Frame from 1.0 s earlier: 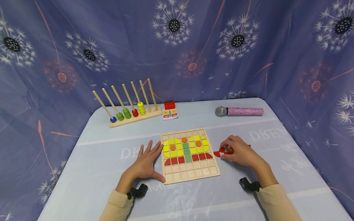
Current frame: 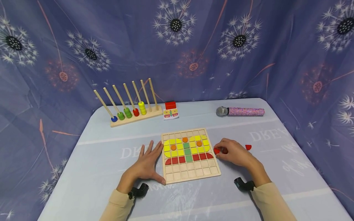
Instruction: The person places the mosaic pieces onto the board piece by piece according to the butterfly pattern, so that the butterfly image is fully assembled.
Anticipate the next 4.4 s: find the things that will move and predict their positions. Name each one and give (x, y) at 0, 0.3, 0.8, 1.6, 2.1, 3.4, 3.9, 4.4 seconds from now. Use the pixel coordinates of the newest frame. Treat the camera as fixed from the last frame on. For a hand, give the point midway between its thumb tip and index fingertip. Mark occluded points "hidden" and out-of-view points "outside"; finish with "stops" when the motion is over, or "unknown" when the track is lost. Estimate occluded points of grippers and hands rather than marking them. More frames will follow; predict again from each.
red quarter-circle mosaic piece: (217, 150) (207, 153) (190, 157) (169, 168) stops
right hand: (215, 155) (206, 156) (188, 161) (167, 172) (167, 172) (180, 156) (215, 146) (232, 151)

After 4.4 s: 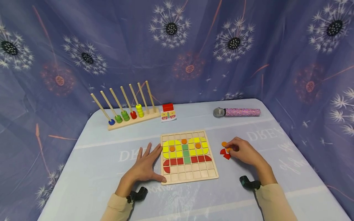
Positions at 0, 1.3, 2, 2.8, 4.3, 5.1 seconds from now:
orange round mosaic piece: (228, 150) (198, 156) (182, 163) (174, 169) stops
right hand: (229, 151) (197, 159) (180, 167) (172, 172) (224, 152) (226, 152)

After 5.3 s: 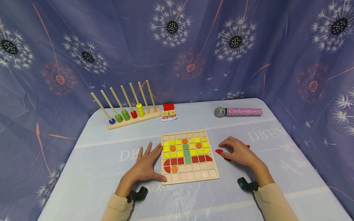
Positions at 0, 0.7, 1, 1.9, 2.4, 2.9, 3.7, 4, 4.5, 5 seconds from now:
red quarter-circle mosaic piece: (219, 152) (217, 154) (216, 157) (203, 158) (186, 165) (181, 167) stops
right hand: (222, 152) (219, 157) (218, 159) (203, 160) (186, 168) (180, 170) (180, 170) (189, 163) (225, 154) (247, 156)

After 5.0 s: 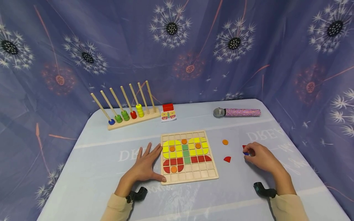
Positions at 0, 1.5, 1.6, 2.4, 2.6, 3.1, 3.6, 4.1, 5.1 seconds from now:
blue semicircle mosaic piece: (246, 153) (195, 162) (193, 163) (187, 166) stops
right hand: (246, 156) (194, 166) (191, 167) (186, 169) (185, 169) (189, 167) (217, 161) (229, 162) (220, 161)

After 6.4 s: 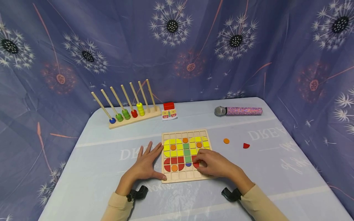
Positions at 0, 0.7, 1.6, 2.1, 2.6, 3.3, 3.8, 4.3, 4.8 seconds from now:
orange round mosaic piece: (226, 141) hidden (226, 143) (221, 146) (221, 148) (207, 161) (203, 165) stops
right hand: (196, 168) (213, 150) (226, 145) (224, 147) (221, 151) (206, 164) (204, 169) (206, 164) (238, 146)

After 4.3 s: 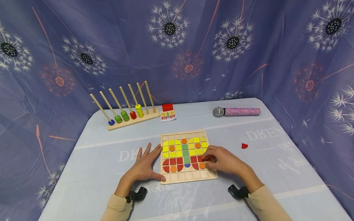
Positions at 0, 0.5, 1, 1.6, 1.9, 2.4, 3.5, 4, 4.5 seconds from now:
red quarter-circle mosaic piece: (244, 146) (244, 146) (243, 146) (239, 149) (238, 150) (235, 152) (234, 153) (224, 155) (210, 163)
right hand: (205, 164) (236, 146) (244, 149) (239, 152) (238, 152) (237, 154) (233, 156) (223, 160) (209, 168)

